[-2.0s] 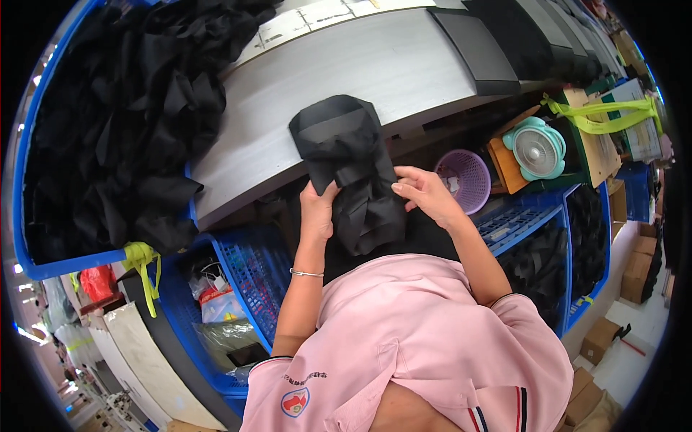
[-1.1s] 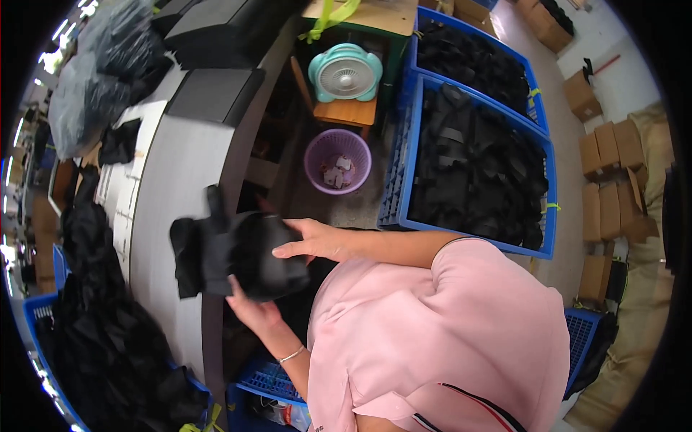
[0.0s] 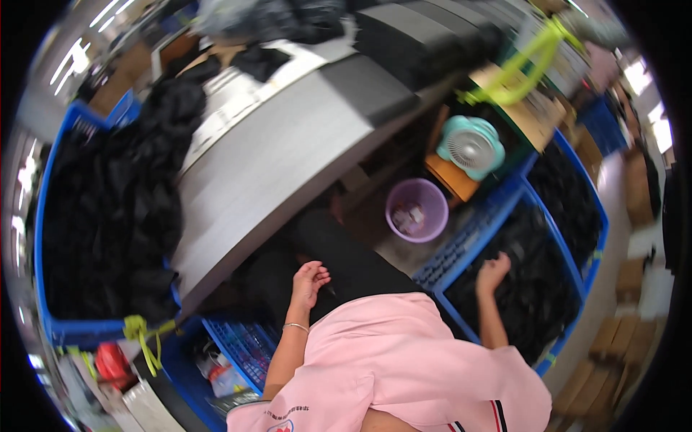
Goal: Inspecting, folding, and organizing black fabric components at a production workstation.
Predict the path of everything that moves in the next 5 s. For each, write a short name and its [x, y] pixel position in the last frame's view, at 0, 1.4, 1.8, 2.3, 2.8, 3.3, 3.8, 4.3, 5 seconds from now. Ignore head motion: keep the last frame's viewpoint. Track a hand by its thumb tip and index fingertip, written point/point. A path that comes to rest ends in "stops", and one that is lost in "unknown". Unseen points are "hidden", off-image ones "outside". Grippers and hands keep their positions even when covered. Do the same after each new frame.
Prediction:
black fabric cover with strap loop: hidden [206, 139] [223, 182] [253, 207] [285, 207] [247, 234] [264, 249] [311, 281] [273, 245]
left hand: [318, 263]/[321, 262] [276, 249]/[253, 238] [237, 217]/[224, 196] [307, 244]/[304, 226] [269, 238]/[272, 228] [204, 214]/[210, 214] [239, 227]/[238, 225] [297, 273]/[309, 263] [285, 285]/[300, 263]
right hand: [493, 265]/[504, 256] [240, 165]/[228, 154] [272, 229]/[255, 215] [233, 168]/[225, 167] [255, 200]/[251, 197] [304, 248]/[301, 237] [281, 223]/[281, 225] [270, 250]/[274, 253] [291, 278]/[287, 280]

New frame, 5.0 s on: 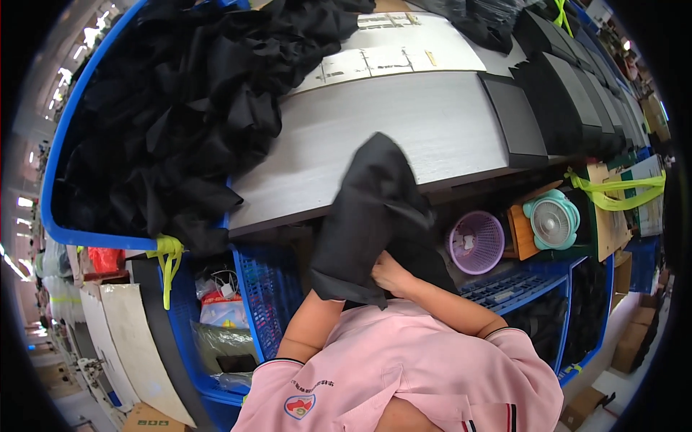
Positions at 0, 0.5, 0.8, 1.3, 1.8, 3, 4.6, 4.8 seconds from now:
black fabric cover with strap loop: [368, 221] [339, 236] [383, 229] [364, 218] [380, 241] [378, 145] [361, 135] [361, 135]
flat dark gray insert panel: [514, 117] [514, 117] [514, 117] [514, 117] [514, 117] [514, 117] [515, 118] [521, 97]
left hand: [372, 274]/[394, 258] [361, 265]/[375, 247] [379, 257]/[386, 236] [363, 231]/[372, 203] [362, 230]/[378, 214] [390, 170]/[395, 163] [340, 175]/[328, 153] [379, 208]/[373, 181]
right hand: [362, 259]/[354, 257] [390, 224]/[400, 230] [417, 161]/[414, 173] [410, 197]/[414, 173] [413, 211]/[410, 202] [404, 175]/[413, 154] [509, 132]/[517, 129] [522, 138]/[522, 137]

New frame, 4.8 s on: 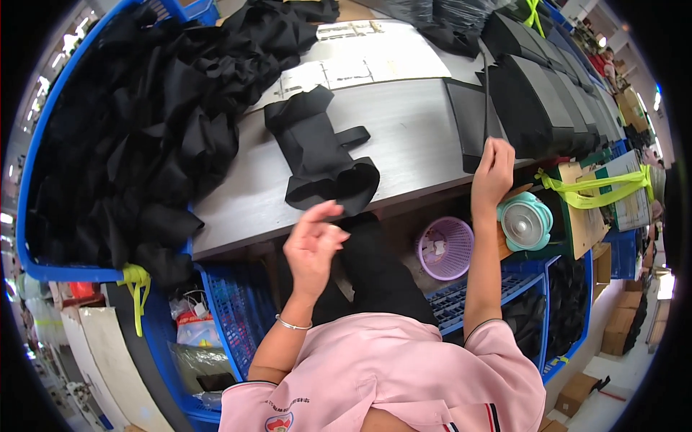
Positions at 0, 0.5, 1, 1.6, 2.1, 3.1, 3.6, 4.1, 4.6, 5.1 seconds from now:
black fabric cover with strap loop: [318, 151] [318, 151] [318, 151] [318, 152] [360, 187] [364, 184] [352, 185] [364, 172] [364, 164] [353, 176]
flat dark gray insert panel: [487, 103] [315, 247] [385, 253] [350, 227] [370, 273] hidden hidden hidden hidden hidden
left hand: [334, 230]/[327, 201] [327, 267]/[342, 225] [339, 237]/[328, 220] [320, 218]/[325, 188] [347, 272]/[347, 238] [356, 259]/[360, 230] [353, 261]/[357, 231] [336, 252]/[331, 226] [330, 240]/[333, 230] [362, 249]/[362, 244]
right hand: [487, 145]/[488, 143] [372, 283]/[370, 280] [397, 279]/[397, 254] [380, 258]/[374, 228] [374, 223]/[374, 202] [385, 217]/[368, 208] [367, 203]/[354, 200] [374, 194]/[366, 180] [353, 225]/[349, 206] [340, 230]/[342, 220]

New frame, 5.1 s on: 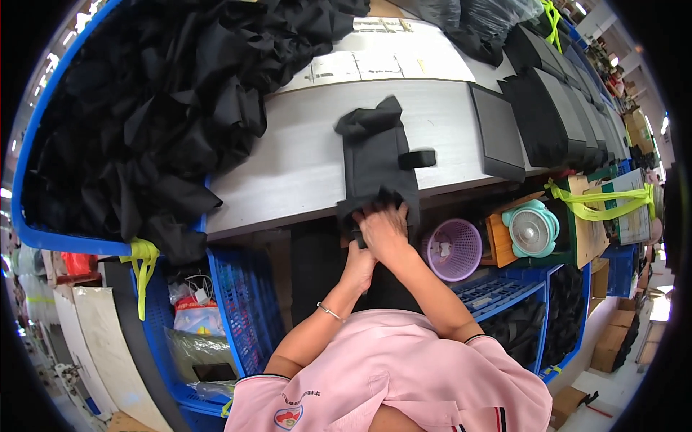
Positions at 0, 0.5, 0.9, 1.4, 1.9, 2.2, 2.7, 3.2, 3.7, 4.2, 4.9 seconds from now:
black fabric cover with strap loop: [378, 167] [383, 186] [366, 223] [368, 248] [373, 250] [369, 237] [367, 196] [357, 184] [357, 180] [368, 194] [366, 209]
left hand: [381, 241]/[381, 236] [330, 235]/[336, 225] [352, 236]/[357, 230] [338, 236]/[351, 234] [346, 235]/[357, 232] [344, 229]/[352, 222] [327, 238]/[328, 218] [317, 224]/[320, 232] [318, 219]/[313, 232] [339, 250]/[331, 261] [341, 245]/[340, 231]
right hand: [362, 220]/[364, 210] [350, 252]/[358, 233] [422, 237]/[424, 229] [400, 228]/[392, 229] [399, 234]/[393, 230] [422, 198]/[426, 180] [406, 144]/[412, 144] [409, 144]/[416, 142] [407, 144]/[415, 143] [408, 142]/[415, 145] [407, 212]/[397, 213]

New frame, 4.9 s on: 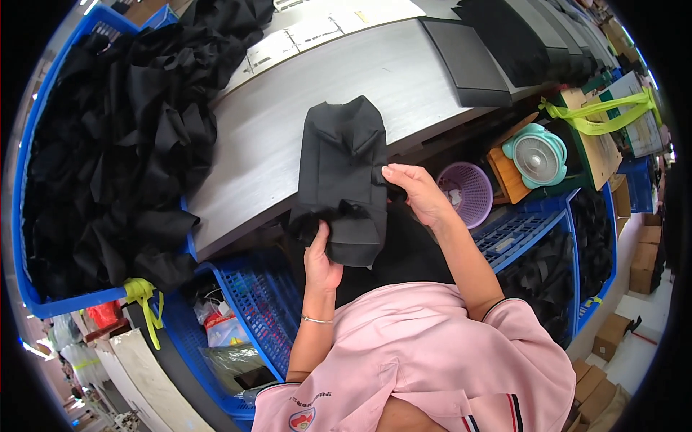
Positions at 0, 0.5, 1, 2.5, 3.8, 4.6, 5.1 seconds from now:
black fabric cover with strap loop: [342, 180] [349, 202] [353, 203] [342, 170] [338, 169] [353, 188] [366, 184]
left hand: [328, 225]/[324, 211] [320, 217]/[333, 209] [321, 210]/[338, 204] [356, 174]/[354, 165] [344, 126]/[318, 94] [358, 130]/[352, 134] [359, 123]/[350, 148]
right hand: [383, 172]/[375, 176] [395, 183]/[388, 200] [391, 206]/[386, 194] [374, 155]/[385, 162] [417, 198]/[417, 195] [400, 204]/[381, 184] [418, 208]/[410, 206]

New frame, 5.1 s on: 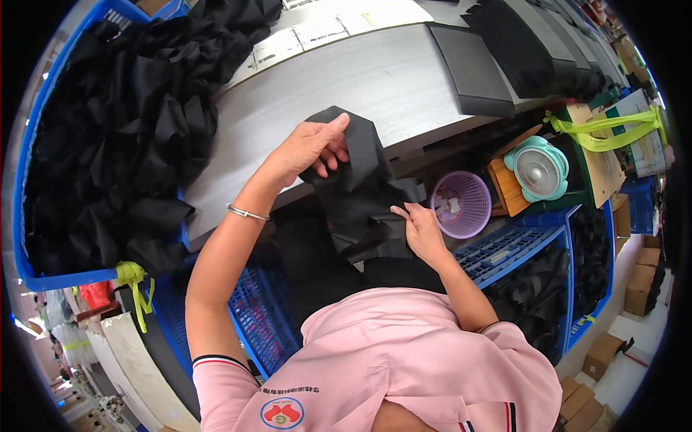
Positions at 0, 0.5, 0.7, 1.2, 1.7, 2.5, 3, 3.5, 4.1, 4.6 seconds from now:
black fabric cover with strap loop: [357, 186] [375, 187] [365, 192] [381, 224] [400, 242] [554, 264] hidden hidden hidden hidden
black fabric cover with strap loop: hidden hidden hidden hidden hidden hidden hidden hidden [283, 137] [413, 160]
left hand: [352, 124]/[342, 149] [281, 114]/[267, 101] [328, 185]/[316, 168] [347, 205]/[353, 195] [353, 213]/[378, 205] [432, 237]/[433, 217] [384, 232]/[385, 222] [248, 168]/[241, 157] [299, 153]/[299, 141] [331, 190]/[340, 175]
right hand: [409, 213]/[401, 211] [407, 214]/[398, 205] [402, 224]/[409, 227] [414, 218]/[404, 218] [429, 220]/[420, 226] [534, 308]/[542, 303] [534, 341]/[533, 346] [465, 229]/[470, 216] [331, 202]/[316, 194] [360, 214]/[353, 202]

